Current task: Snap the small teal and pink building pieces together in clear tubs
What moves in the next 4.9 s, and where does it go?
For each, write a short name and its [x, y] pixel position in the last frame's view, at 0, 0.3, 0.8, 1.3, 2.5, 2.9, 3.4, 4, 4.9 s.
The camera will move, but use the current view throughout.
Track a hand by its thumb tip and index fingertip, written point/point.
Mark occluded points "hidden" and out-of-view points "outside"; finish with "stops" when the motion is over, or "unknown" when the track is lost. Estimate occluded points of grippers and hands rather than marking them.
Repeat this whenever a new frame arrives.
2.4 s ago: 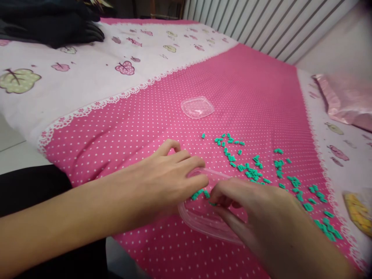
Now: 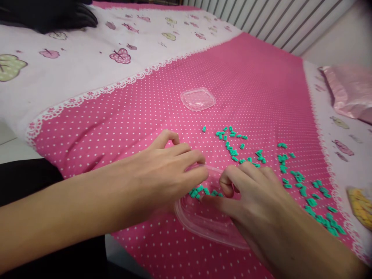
clear plastic tub: [214, 206] [214, 207] [217, 202] [215, 202] [213, 202] [212, 201] [221, 208] stops
small teal building piece: hidden hidden hidden hidden [256, 151] [261, 150] [218, 208] [213, 208] [213, 208]
left hand: [172, 182]/[194, 187] [173, 182]/[192, 188] [193, 196]/[199, 183] [186, 216]/[206, 188] [190, 209]/[201, 186] [189, 199]/[201, 187] [198, 214]/[204, 193] [198, 209]/[202, 196] [197, 212]/[201, 198]
right hand: [220, 197]/[217, 212] [235, 196]/[227, 210] [257, 163]/[250, 151] [246, 181]/[227, 187] [254, 159]/[248, 151] [267, 155]/[258, 148] [230, 201]/[226, 220] [228, 203]/[218, 218] [224, 200]/[222, 214]

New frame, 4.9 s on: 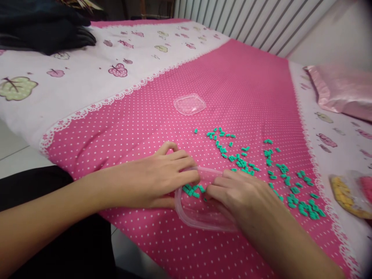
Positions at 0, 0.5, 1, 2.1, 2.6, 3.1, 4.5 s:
left hand: [189, 201]/[194, 190] [188, 201]/[191, 190] [180, 208]/[193, 196] [180, 201]/[187, 198] [180, 202]/[187, 197] [179, 203]/[186, 198] [181, 206]/[189, 201]
right hand: [214, 192]/[213, 203] [218, 192]/[217, 204] [214, 195]/[206, 206] [207, 189]/[198, 202] [201, 189]/[197, 203] [202, 186]/[199, 200] [224, 187]/[211, 189]

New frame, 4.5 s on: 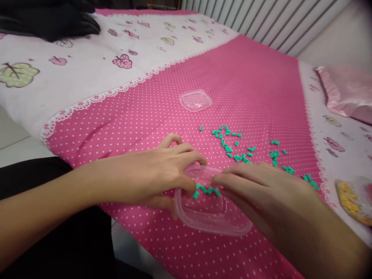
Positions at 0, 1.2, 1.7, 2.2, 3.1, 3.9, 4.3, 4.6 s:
left hand: [184, 204]/[192, 199] [183, 197]/[187, 193] [184, 198]/[188, 194] [184, 197]/[186, 191] [183, 194]/[204, 187] [185, 192]/[201, 186] [184, 191]/[201, 184] [181, 195]/[197, 182]
right hand: [231, 187]/[216, 188] [213, 192]/[201, 200] [208, 186]/[205, 195] [211, 187]/[203, 193] [218, 188]/[207, 195] [217, 186]/[204, 190] [212, 183]/[208, 199] [203, 185]/[201, 199]

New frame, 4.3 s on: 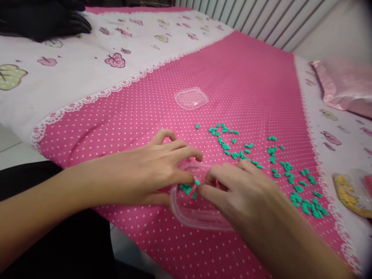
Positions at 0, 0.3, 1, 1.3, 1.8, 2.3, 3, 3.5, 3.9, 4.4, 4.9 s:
small teal building piece: hidden hidden hidden hidden hidden hidden hidden [229, 183] [212, 186] [207, 191] [200, 191]
left hand: [181, 192]/[198, 184] [178, 196]/[193, 182] [178, 194]/[191, 185] [177, 194]/[188, 187] [177, 193]/[185, 189] [177, 194]/[185, 189] [176, 193]/[187, 188] [181, 201]/[191, 185] [180, 199]/[197, 180] [181, 197]/[202, 178] [181, 200]/[198, 179]
right hand: [209, 182]/[205, 198] [201, 184]/[199, 199] [198, 183]/[199, 195] [196, 184]/[198, 192] [197, 180]/[197, 191] [197, 181]/[199, 191] [198, 181]/[200, 191] [238, 182]/[223, 185] [222, 184]/[212, 186] [219, 187]/[206, 196] [209, 182]/[203, 193]

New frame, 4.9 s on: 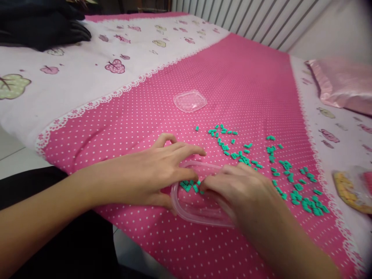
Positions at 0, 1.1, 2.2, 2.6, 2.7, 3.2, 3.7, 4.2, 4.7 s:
clear plastic tub: [206, 194] [205, 194] [205, 196] [206, 198] [206, 198] [206, 197] [207, 196] [196, 189] [192, 181]
left hand: [183, 201]/[199, 180] [179, 199]/[198, 176] [187, 193]/[195, 180] [185, 192]/[195, 180] [185, 193]/[196, 180] [179, 195]/[191, 185] [178, 200]/[195, 185] [189, 238]/[201, 195] [191, 230]/[207, 188]
right hand: [210, 183]/[205, 193] [212, 184]/[203, 194] [201, 193]/[193, 200] [196, 196]/[189, 198] [197, 194]/[188, 194] [218, 184]/[210, 200] [242, 183]/[217, 193] [291, 162]/[259, 159] [245, 166]/[241, 153]

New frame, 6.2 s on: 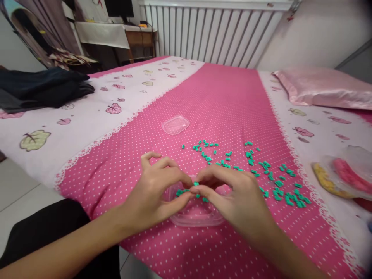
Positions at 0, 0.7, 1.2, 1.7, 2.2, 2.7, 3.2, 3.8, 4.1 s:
small teal building piece: [196, 184] [209, 177] [208, 186] hidden hidden hidden hidden hidden hidden
left hand: [190, 188]/[190, 190] [196, 191]/[198, 201] [191, 190]/[191, 196] [184, 178]/[185, 183] [186, 176]/[187, 182] [186, 176]/[187, 181] [181, 172]/[183, 177] [187, 180]/[189, 181] [193, 185]/[193, 185]
right hand: [195, 187]/[197, 189] [219, 177]/[213, 180] [213, 187]/[209, 192] [196, 205]/[196, 201] [199, 192]/[203, 196] [192, 191]/[194, 193] [190, 190]/[192, 193] [201, 192]/[201, 193] [206, 199]/[204, 197]

